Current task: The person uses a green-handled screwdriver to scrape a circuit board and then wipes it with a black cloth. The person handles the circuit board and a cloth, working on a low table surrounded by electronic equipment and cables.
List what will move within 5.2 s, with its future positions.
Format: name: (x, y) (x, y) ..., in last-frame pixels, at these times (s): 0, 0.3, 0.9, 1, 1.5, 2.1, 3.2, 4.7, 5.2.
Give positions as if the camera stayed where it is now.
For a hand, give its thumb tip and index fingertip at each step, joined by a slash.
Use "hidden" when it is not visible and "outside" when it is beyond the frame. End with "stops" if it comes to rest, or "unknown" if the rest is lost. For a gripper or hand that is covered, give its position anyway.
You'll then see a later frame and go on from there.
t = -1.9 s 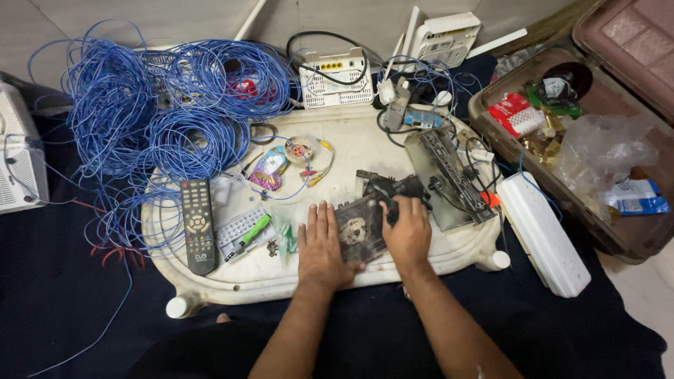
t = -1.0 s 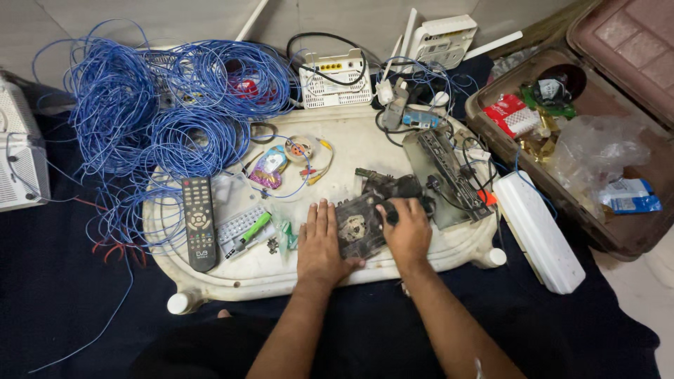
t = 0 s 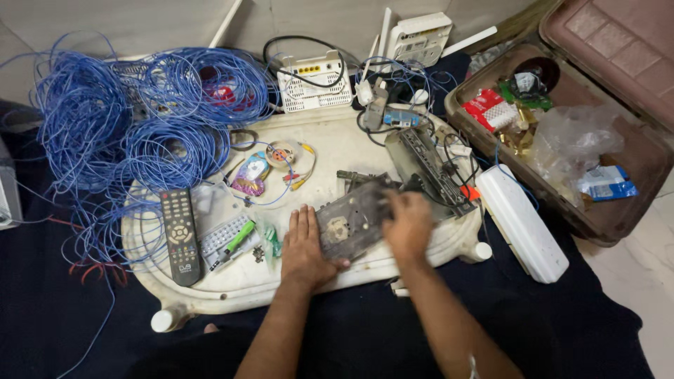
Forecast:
black cloth: (405, 195) (380, 211) (354, 225) (374, 256) (335, 222) (330, 234) (361, 210) (402, 207) (370, 216)
dusty metal casing plate: (356, 219) (357, 217) (368, 217) (361, 224) (371, 211) (368, 215) (366, 220) (358, 209) (364, 199)
left hand: (348, 265)/(306, 206) (349, 267)/(308, 208) (314, 233)/(312, 217) (313, 233)/(310, 219) (301, 234)/(307, 217) (310, 228)/(308, 219) (313, 233)/(309, 212) (312, 236)/(318, 211) (313, 234)/(321, 207)
right hand: (388, 224)/(387, 193) (365, 223)/(366, 207) (343, 244)/(341, 226) (361, 260)/(365, 253) (322, 242)/(316, 227) (332, 269)/(317, 256) (340, 237)/(340, 222) (405, 210)/(411, 193) (359, 223)/(361, 201)

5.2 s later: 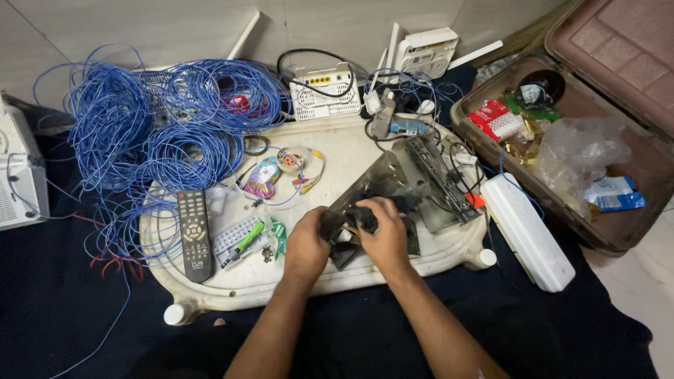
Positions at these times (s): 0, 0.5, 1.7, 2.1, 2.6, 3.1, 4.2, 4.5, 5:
black cloth: (369, 216) (395, 201) (412, 217) (391, 217) (348, 209) (403, 204) (370, 211) (404, 206) (392, 218)
dusty metal casing plate: (363, 200) (366, 207) (331, 200) (330, 200) (325, 191) (333, 195) stops
small green circuit board: (411, 238) (411, 238) (411, 238) (359, 200) (344, 205) (328, 212) (328, 230) (336, 234) (333, 237)
left hand: (315, 233)/(323, 207) (319, 237)/(327, 211) (304, 232)/(301, 204) (302, 230)/(294, 200) (327, 223)/(321, 206) (324, 223)/(322, 212) (329, 250)/(334, 216) (337, 255)/(343, 222) (343, 248)/(335, 218)
right hand: (358, 223)/(360, 201) (390, 205)/(394, 194) (411, 205)/(417, 187) (383, 221)/(384, 200) (358, 223)/(356, 198) (433, 186)/(438, 181) (378, 212)/(389, 200) (423, 200)/(430, 191) (391, 225)/(399, 211)

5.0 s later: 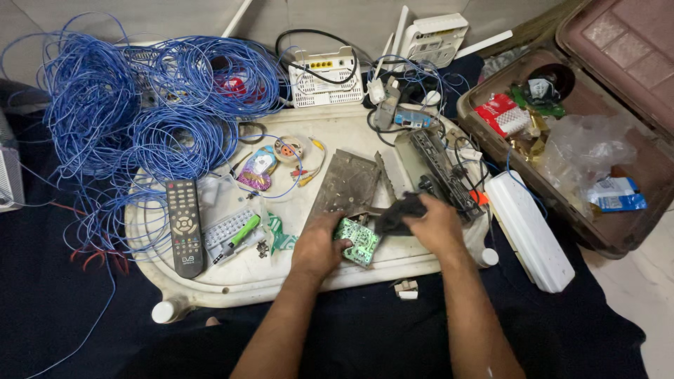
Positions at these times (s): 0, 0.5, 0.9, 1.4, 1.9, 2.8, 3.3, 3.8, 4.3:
black cloth: (400, 213) (456, 191) (456, 189) (396, 202) (412, 204) (377, 226) (422, 202) (387, 211) (389, 199)
small green circuit board: (357, 241) (359, 246) (358, 247) (372, 243) (390, 244) (357, 222) stops
long L-shaped circuit board: (384, 181) (384, 181) (384, 181) (384, 181) (384, 181) (376, 190) (362, 202) (369, 199) (366, 197)
left hand: (350, 243)/(341, 211) (350, 244)/(340, 214) (351, 245)/(341, 213) (378, 263)/(374, 230) (376, 260)/(377, 228) (357, 216)/(338, 188) (340, 205)/(337, 195) (340, 206)/(355, 203) (345, 202)/(346, 206)
right hand: (400, 220)/(408, 205) (459, 197)/(474, 184) (466, 196)/(472, 183) (418, 188)/(405, 185) (422, 196)/(422, 181) (372, 225)/(369, 218) (443, 191)/(440, 180) (390, 201)/(379, 197) (403, 194)/(399, 189)

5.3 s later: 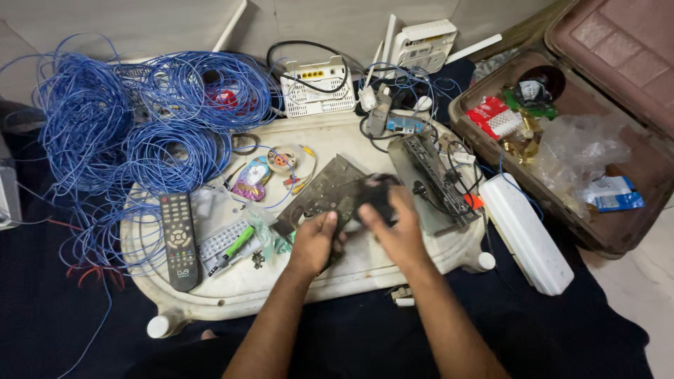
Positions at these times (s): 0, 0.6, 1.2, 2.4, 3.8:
black cloth: (374, 198) (390, 201) (374, 223) (401, 202) (354, 216)
long L-shaped circuit board: (343, 214) (356, 217) (336, 209) (339, 219) (335, 226)
left hand: (335, 213)/(343, 233) (346, 220)/(346, 240) (319, 218)/(329, 214) (325, 221)/(328, 214) (324, 227)/(334, 224)
right hand: (364, 210)/(372, 192) (385, 201)/(395, 196) (385, 197)/(382, 198) (400, 200)/(411, 186) (348, 233)/(343, 213)

